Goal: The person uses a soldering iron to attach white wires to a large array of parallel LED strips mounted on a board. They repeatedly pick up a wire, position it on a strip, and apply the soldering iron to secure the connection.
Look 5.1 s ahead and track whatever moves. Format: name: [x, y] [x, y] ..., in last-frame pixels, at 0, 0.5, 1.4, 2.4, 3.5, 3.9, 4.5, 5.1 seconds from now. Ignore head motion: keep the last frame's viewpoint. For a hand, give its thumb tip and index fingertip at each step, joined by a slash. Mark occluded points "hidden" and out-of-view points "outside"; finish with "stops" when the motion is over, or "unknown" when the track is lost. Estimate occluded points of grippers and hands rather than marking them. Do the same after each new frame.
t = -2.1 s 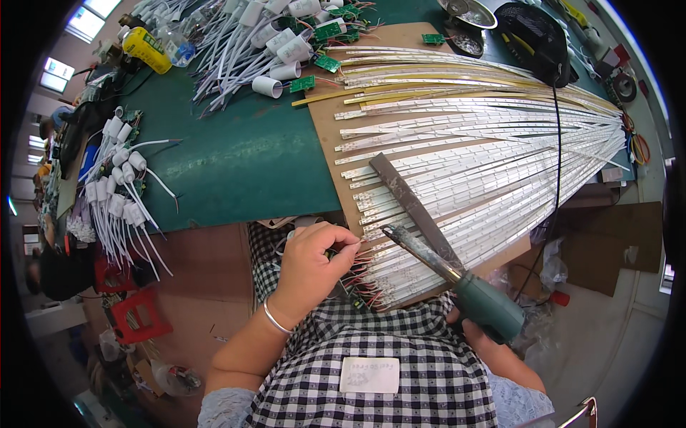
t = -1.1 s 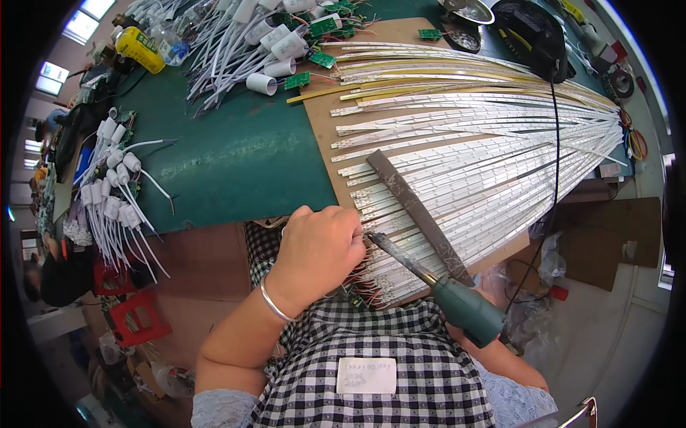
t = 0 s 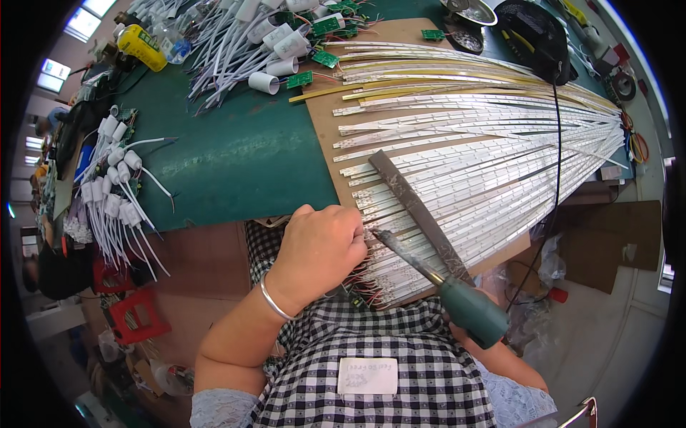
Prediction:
green soldering gun: [458, 296] [489, 287] [493, 278] [523, 254] [533, 254] [531, 252] [530, 258] [478, 297]
white wired socket with circuit board: hidden hidden [307, 224] hidden [299, 236] [299, 236] [299, 236] hidden
white wired socket with circuit board: [292, 45] [292, 45] [292, 45] [292, 45] [294, 47] [248, 141] [236, 137] [265, 205]
left hand: [352, 237]/[351, 238] [352, 237]/[348, 239] [359, 256]/[355, 259] [360, 259]/[358, 245] [290, 55]/[297, 30] [266, 142]/[273, 121] [307, 131]/[302, 127] [345, 231]/[341, 231]
right hand: [445, 318]/[447, 301] [476, 318]/[468, 280] [481, 311]/[471, 276] [509, 280]/[506, 256] [517, 279]/[508, 262] [517, 279]/[514, 251] [512, 284]/[510, 255] [462, 326]/[473, 290]

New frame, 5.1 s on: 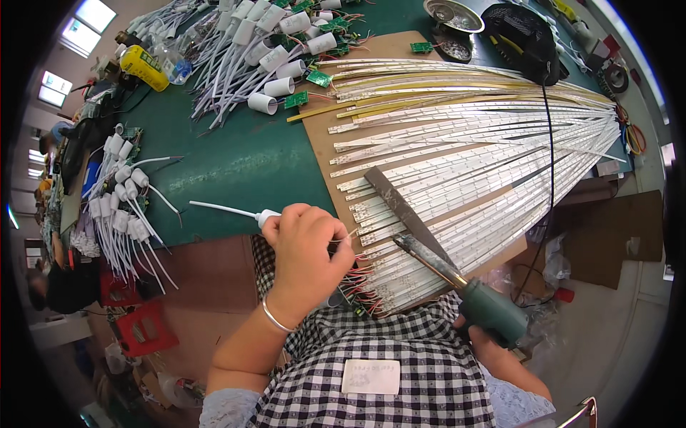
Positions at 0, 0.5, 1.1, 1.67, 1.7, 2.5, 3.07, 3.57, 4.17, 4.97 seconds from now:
green soldering gun: [477, 300] [466, 302] [456, 302] [451, 299] [451, 299] [456, 301] hidden hidden [508, 287] [475, 300]
white wired socket with circuit board: [269, 219] [275, 225] [276, 225] [276, 224] [276, 224] [276, 223] [279, 218] [281, 218] [281, 227] [281, 242]
left hand: [345, 241]/[341, 241] [352, 249]/[348, 250] [350, 249]/[347, 251] [350, 248]/[348, 250] [350, 248]/[348, 250] [350, 248]/[348, 250] [350, 243]/[348, 244] [354, 240]/[350, 242] [354, 248]/[351, 248] [356, 254]/[353, 253]
right hand: [462, 328]/[472, 293] [454, 325]/[452, 302] [445, 320]/[441, 296] [440, 324]/[444, 297] [439, 324]/[444, 296] [443, 322]/[445, 301] [660, 256]/[660, 233] unknown

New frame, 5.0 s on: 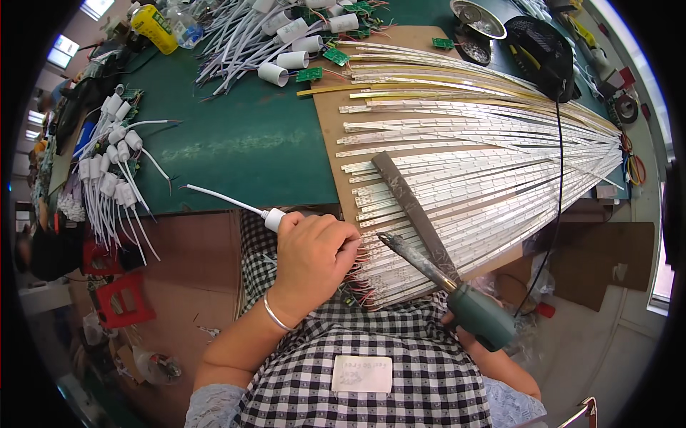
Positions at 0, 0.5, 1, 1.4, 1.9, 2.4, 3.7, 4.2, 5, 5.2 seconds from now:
green soldering gun: [467, 303] [456, 306] [450, 306] [450, 309] [454, 308] [463, 308] [497, 297] [510, 285] stops
white wired socket with circuit board: [275, 220] [277, 220] [278, 220] [278, 220] [277, 219] [277, 219] [284, 223] [286, 223] stops
left hand: [353, 241]/[350, 240] [353, 241]/[350, 241] [351, 242]/[351, 242] [353, 242]/[351, 242] [353, 242]/[351, 242] [353, 243]/[351, 243] [350, 243]/[348, 239] [347, 228]/[339, 218] [331, 75]/[331, 71] [328, 77]/[326, 72]
right hand: [449, 324]/[448, 301] [439, 333]/[444, 299] [437, 326]/[437, 309] [434, 335]/[446, 304] [447, 317]/[442, 304] [445, 327]/[445, 305] [478, 327]/[472, 287] [491, 310]/[488, 278] stops

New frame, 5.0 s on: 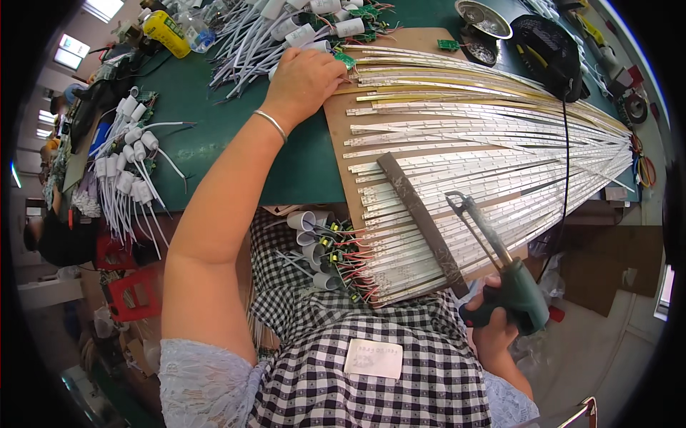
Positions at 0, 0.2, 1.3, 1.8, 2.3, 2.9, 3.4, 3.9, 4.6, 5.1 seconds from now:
green soldering gun: [517, 284] [516, 285] [470, 305] [462, 300] [456, 298] [446, 296] [450, 299] [448, 298] [449, 297] [473, 298]
white wired socket with circuit board: [279, 73] [277, 75] [287, 201] [288, 207] stops
left hand: [339, 79]/[340, 74] [337, 81]/[335, 76] [354, 237]/[361, 227] [356, 234]/[357, 229] stops
right hand: [496, 311]/[491, 279] [494, 313]/[490, 280] [449, 330]/[454, 300] [444, 324]/[445, 294] [439, 322]/[442, 298] [440, 314]/[439, 297] [434, 333]/[446, 299] [440, 314]/[439, 300] [437, 319]/[437, 296] [456, 321]/[451, 302]

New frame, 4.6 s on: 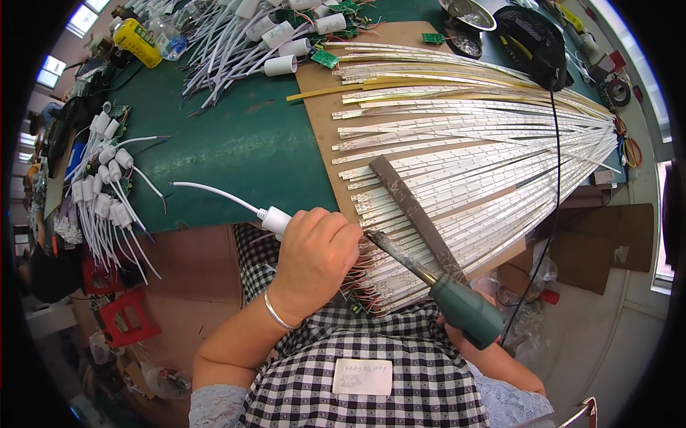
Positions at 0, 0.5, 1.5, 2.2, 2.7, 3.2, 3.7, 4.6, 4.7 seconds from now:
green soldering gun: [451, 297] [475, 296] [473, 295] [473, 295] [462, 296] [451, 296] [469, 299] [484, 289] [486, 287]
white wired socket with circuit board: [275, 222] [273, 222] [272, 231] [277, 231] [277, 234] [278, 234] [277, 234] [278, 239] [280, 244]
right hand: [442, 322]/[438, 298] [461, 321]/[453, 301] [459, 317]/[451, 298] [458, 318]/[456, 293] [449, 316]/[446, 298] [438, 325]/[446, 294] [450, 321]/[451, 300] [474, 319]/[467, 284] [474, 321]/[469, 285]

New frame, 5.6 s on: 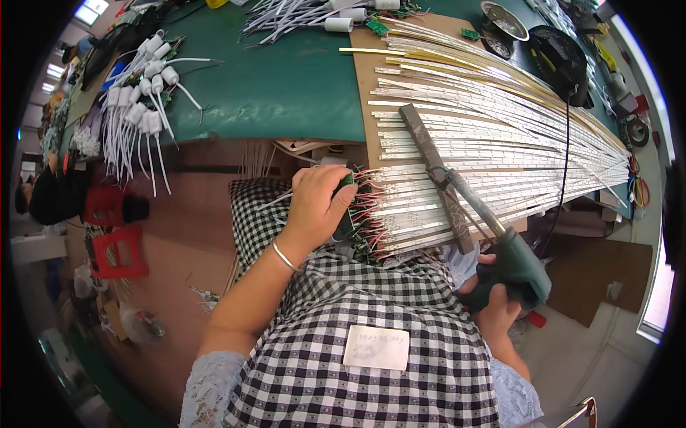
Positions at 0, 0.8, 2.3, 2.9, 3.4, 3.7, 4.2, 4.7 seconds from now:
green soldering gun: [511, 254] [526, 230] [531, 216] [537, 232] [535, 230] [519, 234] [470, 259] [482, 252]
white wired socket with circuit board: [319, 184] [334, 167] [334, 182] [334, 182] [334, 182] hidden hidden hidden
white wired socket with circuit board: hidden hidden hidden outside outside [293, 100] [303, 128] [303, 127]
bunch of white wired sockets: [327, 9] hidden [313, 0] outside stops
left hand: [355, 190]/[346, 172] [339, 185]/[334, 160] [280, 35]/[292, 11] outside unknown
right hand: [501, 280]/[489, 254] [512, 257]/[499, 236] [520, 241]/[512, 223] [528, 250]/[515, 240] [525, 252]/[514, 236] [512, 262]/[498, 237] [452, 286]/[456, 257] [472, 277]/[474, 243]

